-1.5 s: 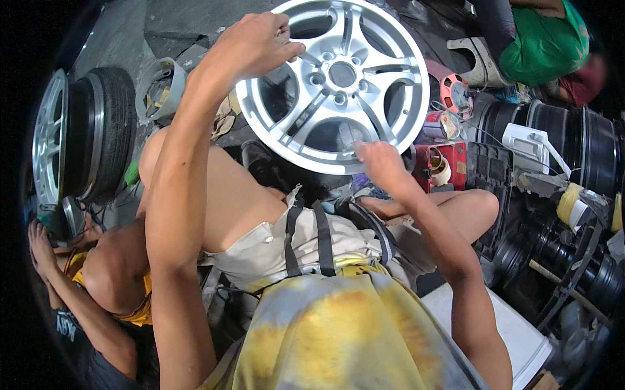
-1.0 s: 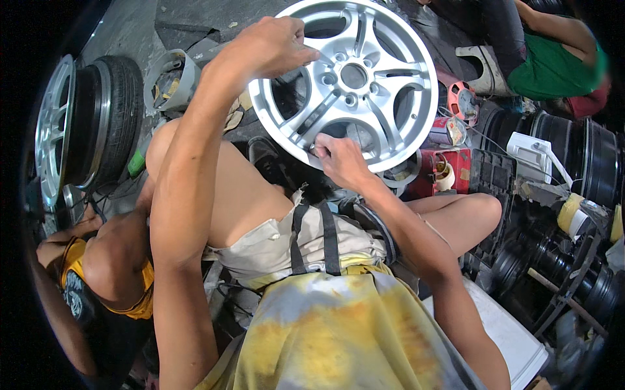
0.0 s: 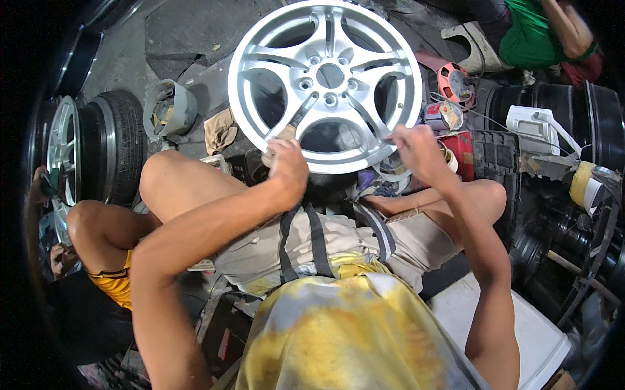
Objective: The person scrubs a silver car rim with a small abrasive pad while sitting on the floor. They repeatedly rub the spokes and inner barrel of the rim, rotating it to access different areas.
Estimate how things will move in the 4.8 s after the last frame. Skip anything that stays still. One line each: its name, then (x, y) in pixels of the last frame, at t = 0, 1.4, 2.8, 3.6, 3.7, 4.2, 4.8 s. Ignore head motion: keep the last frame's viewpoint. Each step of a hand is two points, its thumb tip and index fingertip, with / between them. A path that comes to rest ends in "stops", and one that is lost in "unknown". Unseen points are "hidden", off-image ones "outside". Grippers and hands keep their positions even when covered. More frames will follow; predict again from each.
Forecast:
beige rag: (281, 141) (265, 104) (325, 74) (310, 79) (304, 85) (302, 88) (292, 126)
small gray abrasive pad: (390, 139) (410, 139) (347, 157) (322, 146) (339, 149) (317, 144) (367, 131)
left hand: (290, 168)/(285, 156) (261, 95)/(264, 94) (307, 68)/(309, 68) (298, 75)/(297, 70) (287, 73)/(295, 72) (288, 82)/(297, 81) (296, 121)/(295, 120)
right hand: (403, 143)/(396, 142) (419, 134)/(416, 136) (345, 151)/(348, 152) (324, 149)/(325, 149) (338, 148)/(341, 147) (320, 147)/(323, 149) (367, 122)/(364, 123)

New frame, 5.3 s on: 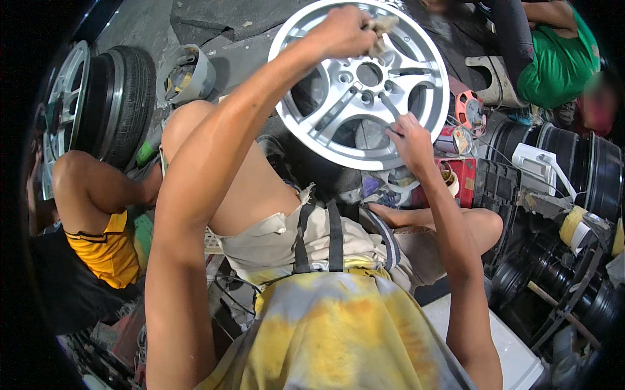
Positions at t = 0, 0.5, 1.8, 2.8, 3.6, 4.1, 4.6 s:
beige rag: (380, 33) (351, 14) outside (346, 2) (341, 14) (331, 40) (325, 41)
small gray abrasive pad: (394, 128) hidden (346, 112) (359, 95) (356, 101) (324, 136) (410, 164)
left hand: (372, 40)/(366, 40) (343, 6)/(337, 8) outside (328, 0)/(327, 1) (324, 14)/(320, 14) (314, 46)/(319, 46) (315, 45)/(317, 43)
right hand: (387, 134)/(396, 129) (373, 121)/(375, 117) (360, 111)/(354, 107) (364, 101)/(364, 97) (355, 111)/(360, 109) (332, 130)/(338, 129) (421, 151)/(412, 157)

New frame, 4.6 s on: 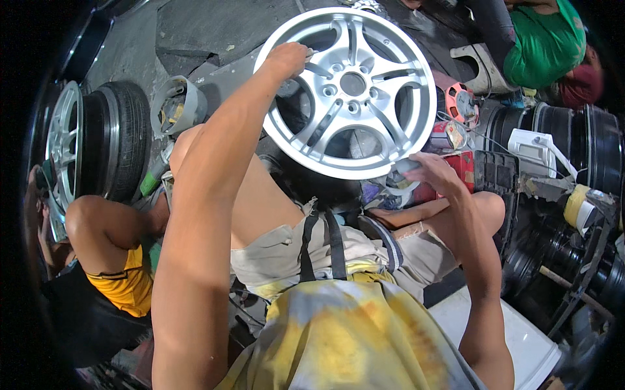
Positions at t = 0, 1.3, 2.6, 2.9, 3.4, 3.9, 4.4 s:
beige rag: (307, 55) (318, 53) (371, 138) (332, 154) (281, 76) (262, 63) (271, 66)
small gray abrasive pad: (405, 166) (348, 120) (408, 151) (382, 164) (336, 165) (315, 152) (320, 154)
left hand: (297, 60)/(299, 57) (309, 40)/(307, 46) (348, 168)/(362, 145) (315, 171)/(319, 166) (277, 53)/(276, 59) (254, 42)/(260, 47) (261, 40)/(265, 43)
right hand: (414, 152)/(406, 158) (349, 134)/(347, 126) (414, 151)/(408, 144) (385, 168)/(383, 160) (346, 169)/(337, 159) (324, 153)/(318, 147) (327, 161)/(323, 157)

